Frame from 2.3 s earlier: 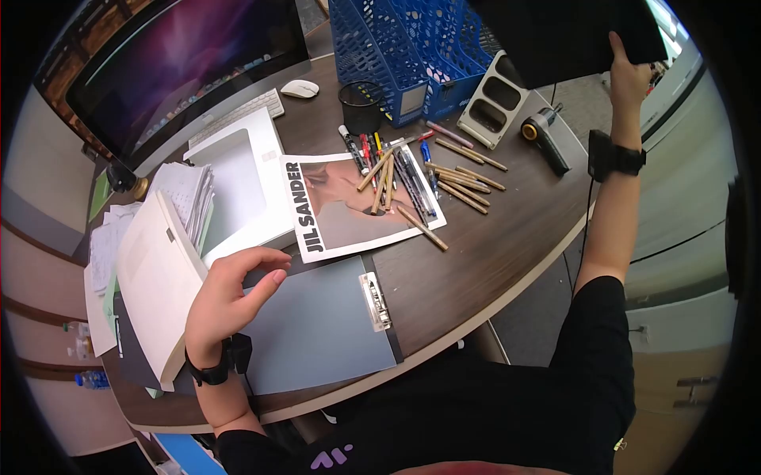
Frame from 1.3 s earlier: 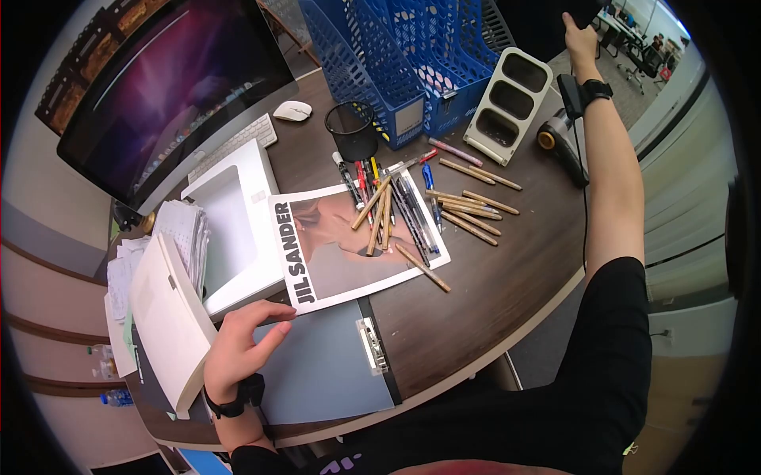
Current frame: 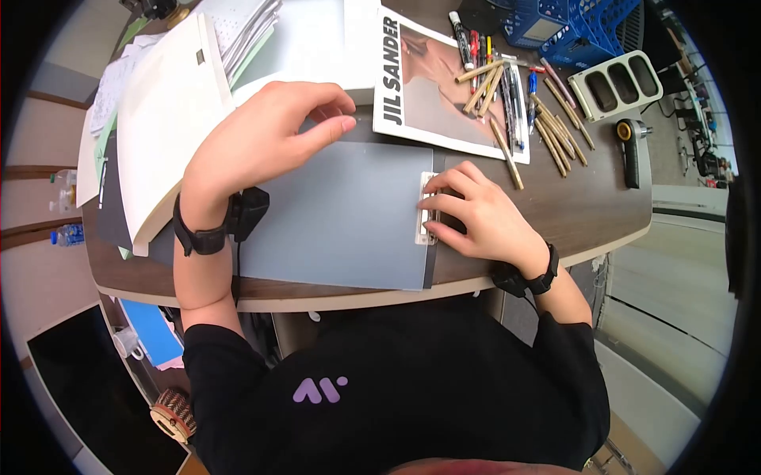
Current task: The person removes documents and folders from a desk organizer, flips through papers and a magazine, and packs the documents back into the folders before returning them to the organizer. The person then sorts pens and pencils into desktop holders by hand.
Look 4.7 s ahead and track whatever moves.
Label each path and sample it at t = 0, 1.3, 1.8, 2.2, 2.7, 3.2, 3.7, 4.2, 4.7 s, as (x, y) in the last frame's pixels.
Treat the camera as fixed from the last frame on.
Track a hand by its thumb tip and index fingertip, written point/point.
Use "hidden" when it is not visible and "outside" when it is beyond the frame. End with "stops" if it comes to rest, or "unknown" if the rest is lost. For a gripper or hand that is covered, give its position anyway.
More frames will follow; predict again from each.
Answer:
black clipboard with translucent gray cover: (335, 216) (355, 149) (384, 44) hidden hidden hidden hidden hidden hidden
left hand: (349, 122)/(347, 111) (239, 269)/(248, 227) (149, 71)/(169, 12) (269, 74)/(287, 35) (320, 62)/(327, 31) (333, 59)/(336, 36) (348, 69)/(354, 51) (349, 68)/(353, 53) (353, 71)/(358, 57)
right hand: (436, 224)/(431, 209) (536, 231)/(583, 119) (504, 165)/(512, 82) unknown

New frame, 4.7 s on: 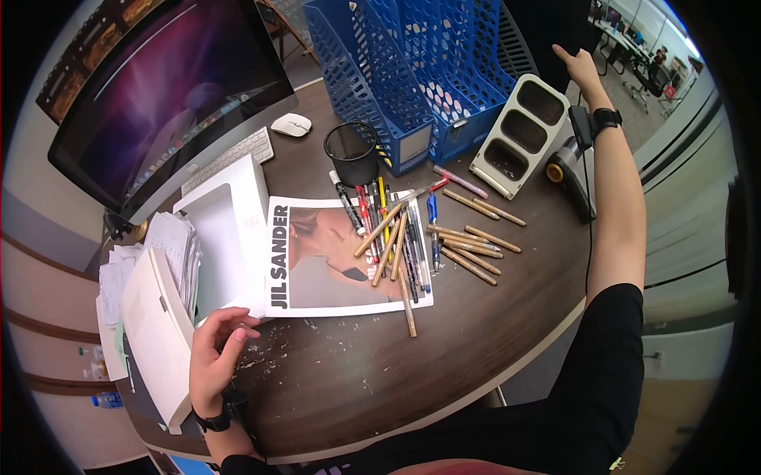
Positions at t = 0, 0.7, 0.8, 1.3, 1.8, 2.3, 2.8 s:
black clipboard with translucent gray cover: (552, 33) (548, 41) (538, 40) stops
Jil Sander magazine: (342, 258) (342, 258) (342, 258) (342, 258) (328, 246) (328, 196) (269, 264)
left hand: (243, 330)/(245, 312) (250, 332)/(253, 314) (249, 333)/(252, 316) (221, 365)/(224, 348) (210, 407)/(212, 391) (230, 399)/(225, 373) (230, 405)/(197, 362)
right hand: (552, 42)/(564, 59) (541, 72)/(545, 76) (545, 72)/(548, 73) (561, 136)/(549, 114) (323, 312)/(307, 290) (314, 200)/(303, 190) (247, 306)/(230, 284)

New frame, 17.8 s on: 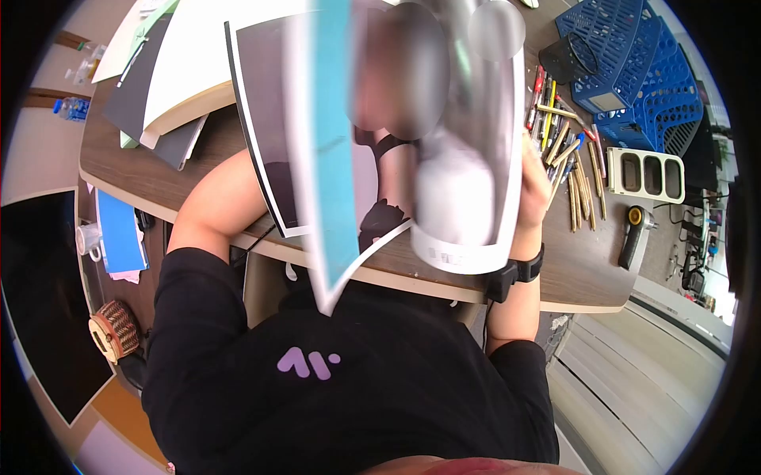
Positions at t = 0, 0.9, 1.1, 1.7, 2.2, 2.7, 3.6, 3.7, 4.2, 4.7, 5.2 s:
Jil Sander magazine: (386, 142) (418, 129) (422, 139) (431, 194) (412, 233) (444, 252) (446, 209) (445, 205) (447, 197) (435, 200) (437, 188)
right hand: (527, 144)/(494, 117) (556, 152)/(547, 124) (574, 166)/(570, 141) (570, 204)/(555, 207) (521, 294)/(549, 241) (376, 291)/(444, 200) (531, 247)/(530, 216) (528, 248)/(531, 217) (528, 249)/(531, 217) (531, 249)/(532, 216) (533, 246)/(527, 209)

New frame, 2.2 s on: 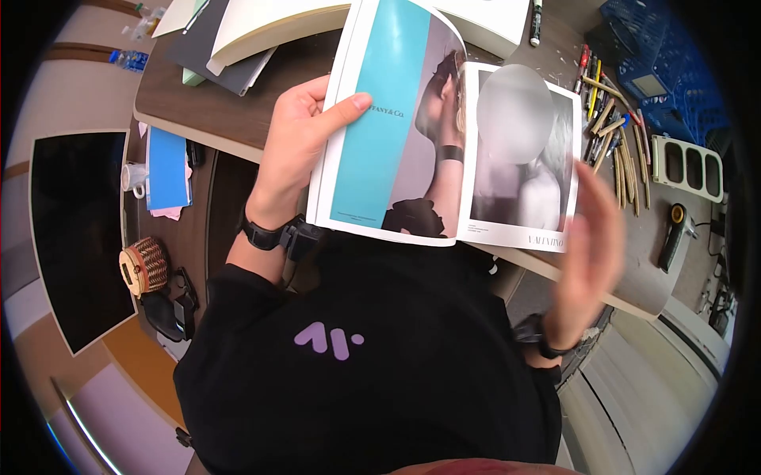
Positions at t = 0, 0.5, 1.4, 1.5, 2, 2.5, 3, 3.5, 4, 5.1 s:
Jil Sander magazine: (458, 142) (488, 156) (492, 141) (492, 139) (494, 135) (482, 133) (484, 119) (471, 115) (479, 131) (508, 113)
left hand: (367, 95)/(379, 94) (422, 123)/(448, 108) (352, 107)/(357, 85) (347, 109)/(349, 86) (339, 110)/(338, 84) (341, 113)/(346, 86) (353, 107)/(357, 86) (354, 111)/(359, 90) (348, 91)/(356, 86) (354, 74)/(359, 57)
right hand: (564, 215)/(590, 166) (418, 200)/(488, 113) (574, 207)/(575, 179) (572, 208)/(576, 179) (572, 209)/(575, 180) (575, 208)/(576, 179) (576, 200)/(572, 167) (534, 159)/(516, 126) (552, 156)/(546, 138) (619, 206)/(601, 184)

